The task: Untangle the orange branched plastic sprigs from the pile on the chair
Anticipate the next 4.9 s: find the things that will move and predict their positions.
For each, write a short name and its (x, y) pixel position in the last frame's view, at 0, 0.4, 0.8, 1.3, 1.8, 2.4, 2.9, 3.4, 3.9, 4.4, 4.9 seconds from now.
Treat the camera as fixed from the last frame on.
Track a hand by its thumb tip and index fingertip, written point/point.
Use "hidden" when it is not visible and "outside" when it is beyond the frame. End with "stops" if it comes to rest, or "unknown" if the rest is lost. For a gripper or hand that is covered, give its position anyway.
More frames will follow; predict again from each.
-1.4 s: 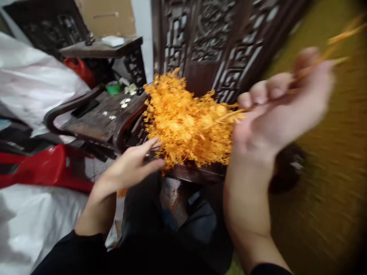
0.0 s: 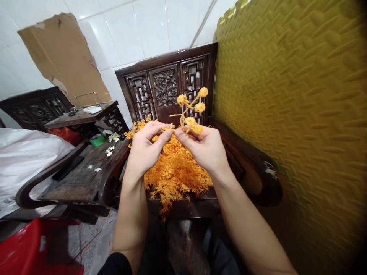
orange plastic sprig with round buds: (190, 115) (249, 105) (174, 130) (174, 154) (176, 173) (171, 174) (175, 176) (166, 172) (170, 159) (172, 160) (196, 132)
left hand: (174, 131)/(175, 129) (143, 125)/(146, 127) (147, 144)/(149, 134) (175, 161)/(178, 143) (177, 178)/(177, 173) (170, 152)/(170, 148) (147, 137)/(153, 135) (170, 161)/(165, 167) (171, 158)/(166, 157) (159, 139)/(155, 146) (153, 132)/(156, 132)
right hand: (171, 135)/(175, 135) (205, 114)/(205, 123) (167, 147)/(189, 155) (170, 165)/(190, 165) (177, 181)/(192, 182) (171, 173)/(184, 176) (175, 174)/(180, 181) (168, 159)/(181, 166) (153, 166)/(173, 172) (154, 173)/(185, 173) (177, 132)/(179, 140)

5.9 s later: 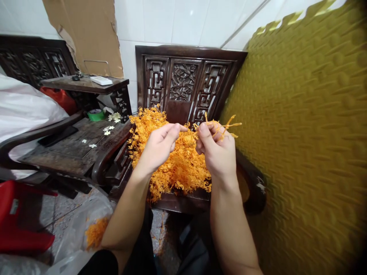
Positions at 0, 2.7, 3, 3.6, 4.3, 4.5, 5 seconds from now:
orange plastic sprig with round buds: (218, 129) (175, 254) hidden hidden hidden hidden hidden
orange plastic sprig with feathery tufts: hidden hidden hidden hidden (238, 28) (210, 63) (169, 127)
left hand: (185, 125)/(188, 133) (106, 214)/(103, 211) (107, 200)/(104, 202) (180, 149)/(171, 130) (177, 155)/(174, 138) (174, 152)/(161, 124) (167, 141)/(167, 138)
right hand: (199, 123)/(200, 134) (199, 267)/(183, 238) (182, 168)/(179, 157) (185, 132)/(181, 134) outside (226, 14)/(222, 26) (174, 133)/(172, 130)

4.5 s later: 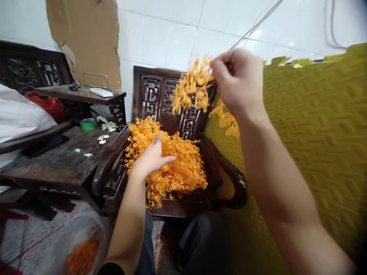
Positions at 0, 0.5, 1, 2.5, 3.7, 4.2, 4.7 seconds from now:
orange plastic sprig with feathery tufts: (204, 90) (174, 135) (173, 149) (183, 151) (176, 155) (175, 159) (207, 156)
left hand: (174, 157)/(161, 133) (173, 146)/(174, 143) (161, 145)/(167, 135) (183, 154)/(182, 148) (165, 145)/(162, 146) (161, 138)/(155, 147) unknown
right hand: (213, 64)/(211, 70) (179, 139)/(177, 137) (178, 148)/(178, 144) (190, 138)/(185, 134) (183, 150)/(179, 153) (184, 157)/(188, 163) (212, 144)/(211, 148)

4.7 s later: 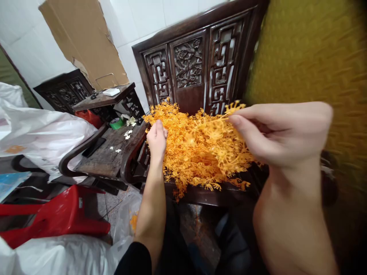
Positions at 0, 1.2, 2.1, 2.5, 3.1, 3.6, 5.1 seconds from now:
orange plastic sprig with feathery tufts: (228, 139) (216, 128) (215, 133) (207, 138) (204, 137) (205, 135) (199, 152)
right hand: (236, 119)/(235, 125) (232, 107)/(227, 115) (213, 118)/(208, 122) (208, 121)/(204, 122) (204, 124)/(202, 125) (220, 115)/(216, 121) (200, 137)/(199, 143)

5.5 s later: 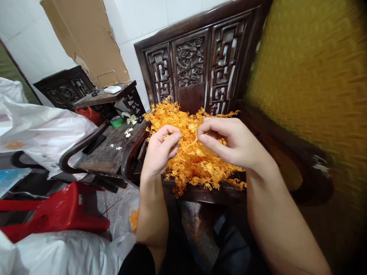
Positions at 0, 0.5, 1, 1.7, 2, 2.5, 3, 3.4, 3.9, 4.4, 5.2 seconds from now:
orange plastic sprig with feathery tufts: (202, 149) (196, 142) (231, 138) (195, 147) (191, 149) (205, 172) (220, 185) (209, 154) (207, 150) (202, 152) (222, 134)
left hand: (183, 132)/(179, 137) (170, 122)/(164, 133) (153, 117)/(150, 132) (185, 125)/(180, 133) (183, 125)/(177, 135) (152, 121)/(152, 132) (163, 126)/(163, 125) (161, 116)/(166, 142) (199, 133)/(194, 128) (187, 130)/(190, 134) (170, 124)/(175, 121)
right hand: (198, 138)/(200, 142) (195, 132)/(198, 126) (223, 120)/(224, 122) (190, 140)/(190, 145) (189, 143)/(193, 150) (190, 162)/(194, 166) (202, 193)/(202, 175) (208, 125)/(199, 123) (198, 121)/(199, 117) (194, 133)/(189, 131) (220, 106)/(221, 107)

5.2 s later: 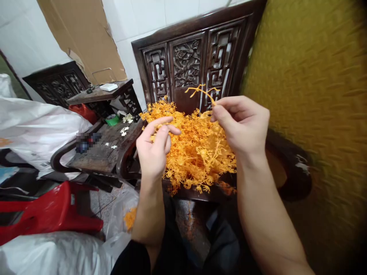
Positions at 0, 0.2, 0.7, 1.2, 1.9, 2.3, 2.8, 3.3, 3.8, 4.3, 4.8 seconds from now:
orange plastic sprig with feathery tufts: (215, 134) (205, 140) (202, 144) (220, 130) (200, 147) (194, 149) (202, 158) (200, 135) (196, 124) (192, 130) hidden
left hand: (165, 123)/(170, 120) (179, 125)/(182, 118) (192, 132)/(191, 135) (182, 139)/(181, 151) (202, 139)/(198, 143) (183, 129)/(182, 134) (149, 118)/(151, 128) (160, 124)/(160, 126) (183, 124)/(182, 133) (186, 126)/(180, 131) (181, 129)/(173, 135)
right hand: (213, 107)/(214, 108) (200, 115)/(201, 112) (186, 130)/(195, 123) (223, 99)/(228, 110) (189, 120)/(189, 123) (182, 138)/(184, 139) (183, 143)/(191, 146) (195, 122)/(206, 121) (196, 112)/(209, 115) (183, 130)/(189, 129) unknown

